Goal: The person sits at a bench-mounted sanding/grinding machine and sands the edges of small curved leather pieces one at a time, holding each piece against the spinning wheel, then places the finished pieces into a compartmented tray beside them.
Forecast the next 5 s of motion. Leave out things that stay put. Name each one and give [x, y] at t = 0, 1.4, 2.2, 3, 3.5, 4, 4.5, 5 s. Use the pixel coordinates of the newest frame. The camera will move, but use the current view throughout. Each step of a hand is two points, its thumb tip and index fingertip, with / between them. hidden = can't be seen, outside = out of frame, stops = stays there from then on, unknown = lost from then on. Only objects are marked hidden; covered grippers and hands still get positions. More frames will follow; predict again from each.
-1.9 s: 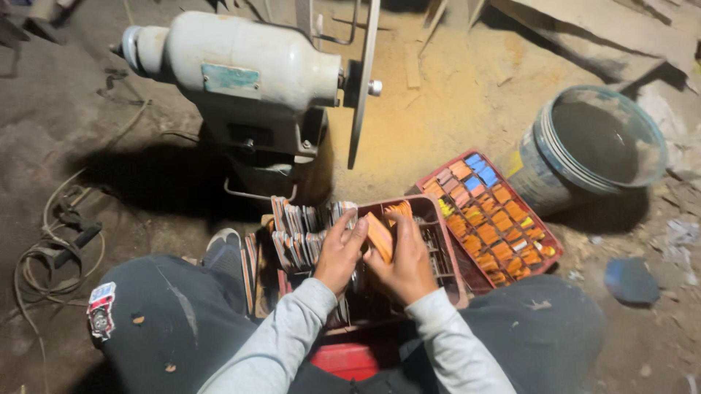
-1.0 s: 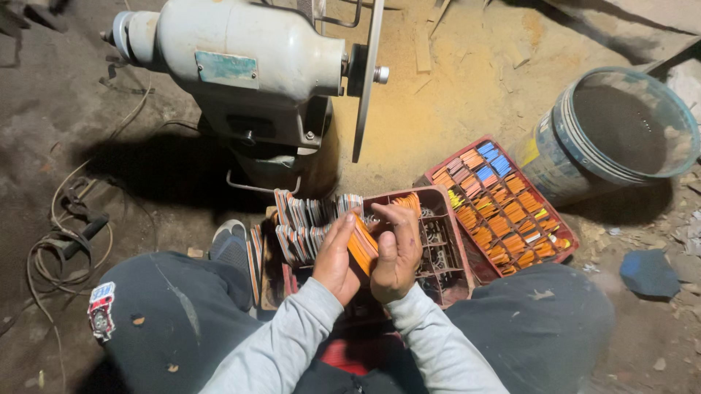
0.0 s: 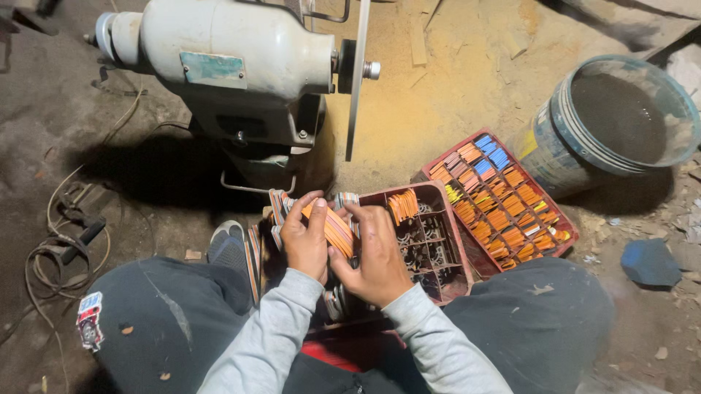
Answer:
stack of curved orange leather pieces: [333, 229] [339, 228] [400, 220] [402, 253] [394, 237] [413, 254] stops
curved orange leather piece: hidden hidden hidden [380, 262] [380, 262] [374, 246] [375, 247] [362, 181]
left hand: [322, 202]/[322, 193] [322, 204]/[333, 202] [339, 211]/[324, 193] [364, 237]/[360, 225] [371, 240]/[366, 227] [366, 233]/[360, 220] [355, 240]/[360, 218] [361, 216]/[354, 187]
right hand: [336, 247]/[350, 205] [341, 249]/[347, 222] [398, 229]/[406, 215] [407, 255]/[409, 237] [396, 252]/[405, 238] [378, 269]/[379, 267] [380, 274]/[383, 250] [364, 199]/[366, 166]

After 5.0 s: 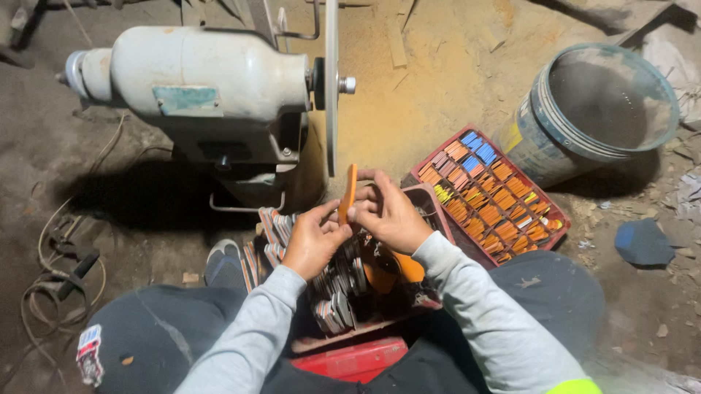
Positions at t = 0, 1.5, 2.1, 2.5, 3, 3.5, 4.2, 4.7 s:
curved orange leather piece: [348, 195] [347, 181] [338, 159] [338, 191] [343, 174] [338, 160] [353, 216] [350, 181]
left hand: [351, 227]/[343, 199] [351, 214]/[348, 197] [342, 192]/[342, 186] [347, 222]/[345, 217] [346, 209]/[341, 199] [342, 191]/[344, 190] [372, 265]/[362, 245] [353, 205]/[350, 197]
right hand: [352, 212]/[352, 179] [361, 191]/[348, 166] [351, 177]/[339, 146] [353, 206]/[339, 189] [358, 193]/[343, 166] [345, 180]/[336, 150] [366, 224]/[356, 200] [366, 176]/[354, 169]

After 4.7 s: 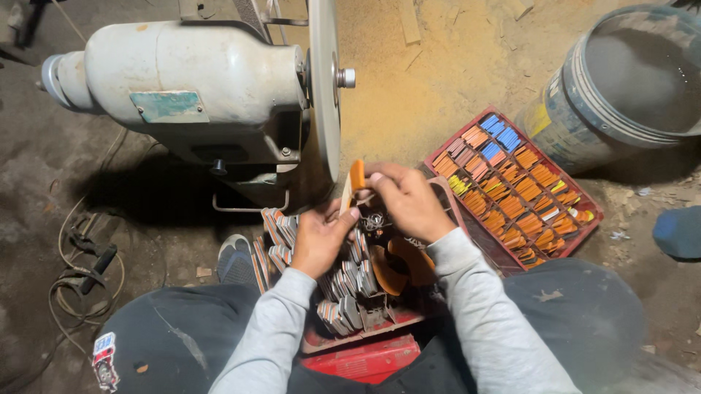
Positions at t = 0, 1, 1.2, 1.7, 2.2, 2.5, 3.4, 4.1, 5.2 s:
curved orange leather piece: [352, 186] [346, 202] [354, 199] [340, 157] [340, 184] [346, 208] [341, 173] [342, 167] [347, 213]
left hand: [358, 209]/[355, 199] [352, 227]/[339, 216] [356, 225]/[346, 208] [346, 182]/[348, 189] [344, 211]/[348, 214] [344, 231]/[332, 219] [342, 202]/[346, 202] [349, 197]/[351, 201] [337, 232]/[327, 224]
right hand: [371, 178]/[358, 169] [371, 202]/[363, 200] [377, 198]/[366, 194] [355, 168]/[342, 147] [355, 195]/[342, 177] [367, 213]/[357, 208] [353, 184]/[344, 167] [359, 177]/[349, 162] [379, 212]/[369, 209]

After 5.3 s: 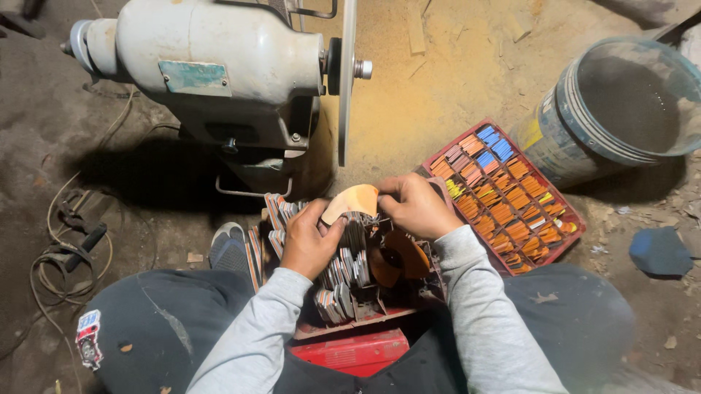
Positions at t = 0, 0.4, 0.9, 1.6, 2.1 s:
curved orange leather piece: [352, 201] [348, 169] [366, 191] [349, 152] [356, 201]
left hand: [342, 221]/[332, 210] [355, 199]/[356, 201] [344, 210]/[333, 180] [355, 184]/[357, 176] [360, 228]/[345, 200]
right hand: [381, 200]/[371, 197] [367, 177]/[354, 163] [377, 200]/[382, 195] [368, 165]/[355, 145] [370, 203]/[363, 194]

